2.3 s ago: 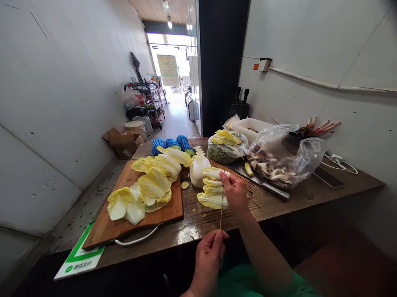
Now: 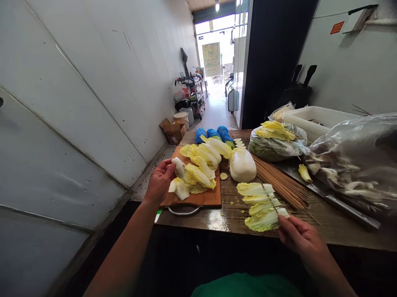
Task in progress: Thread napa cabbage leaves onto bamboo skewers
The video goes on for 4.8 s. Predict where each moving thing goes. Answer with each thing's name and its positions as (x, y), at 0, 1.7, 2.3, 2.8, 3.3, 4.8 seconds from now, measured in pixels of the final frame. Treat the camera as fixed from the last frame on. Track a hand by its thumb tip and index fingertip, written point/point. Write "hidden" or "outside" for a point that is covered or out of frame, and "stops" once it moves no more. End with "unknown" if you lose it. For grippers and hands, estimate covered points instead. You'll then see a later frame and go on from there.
bamboo skewer threaded with cabbage leaves: (263, 206) (261, 197) (263, 197) (263, 196) (269, 200) (245, 219)
broad yellow cabbage leaf: (191, 173) (200, 175) stops
left hand: (176, 164)/(175, 162) (197, 166)/(198, 157) (204, 163)/(210, 162) (195, 150)/(195, 152) unknown
right hand: (277, 218)/(279, 235) (277, 206)/(281, 216) (279, 206)/(284, 217) (280, 206)/(283, 216) (284, 210)/(286, 221) (266, 227)/(274, 247)

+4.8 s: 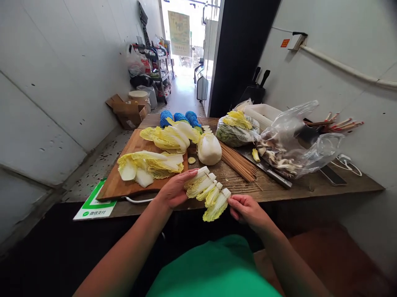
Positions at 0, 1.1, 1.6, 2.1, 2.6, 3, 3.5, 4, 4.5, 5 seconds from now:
bamboo skewer threaded with cabbage leaves: (211, 196) (221, 202) (239, 172) (227, 169) (225, 171) (224, 172) (225, 174) (229, 174) stops
small narrow cabbage leaf: (195, 177) (197, 170) (213, 164) (214, 168) stops
left hand: (200, 173)/(203, 170) (200, 173)/(199, 172) (213, 168)/(211, 164) (228, 205)/(229, 217) (232, 208)/(230, 218) (231, 209)/(231, 220) (230, 210)/(231, 221) (234, 211)/(235, 222) (234, 213)/(235, 223) (234, 209)/(236, 219)
right hand: (227, 199)/(233, 213) (233, 196)/(225, 193) (252, 174)/(247, 172) (237, 174)/(233, 172) (238, 170)/(232, 184) (235, 168)/(228, 175) (239, 167)/(230, 176) (243, 160)/(233, 165) (242, 163)/(230, 164) (241, 167)/(232, 163)

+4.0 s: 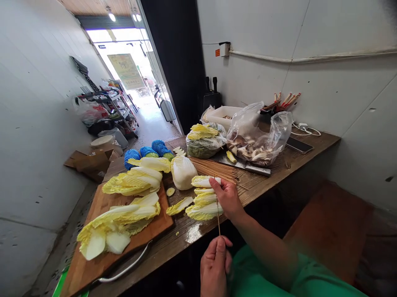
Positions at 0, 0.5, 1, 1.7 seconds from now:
bamboo skewer threaded with cabbage leaves: (205, 199) (204, 200) (204, 198) (231, 202)
left hand: (222, 238)/(229, 247) (223, 239)/(230, 248) (221, 236)/(229, 243) (215, 200)/(210, 187)
right hand: (211, 179)/(206, 186) (210, 182)/(202, 186) (209, 189)/(203, 186) (236, 203)/(227, 198)

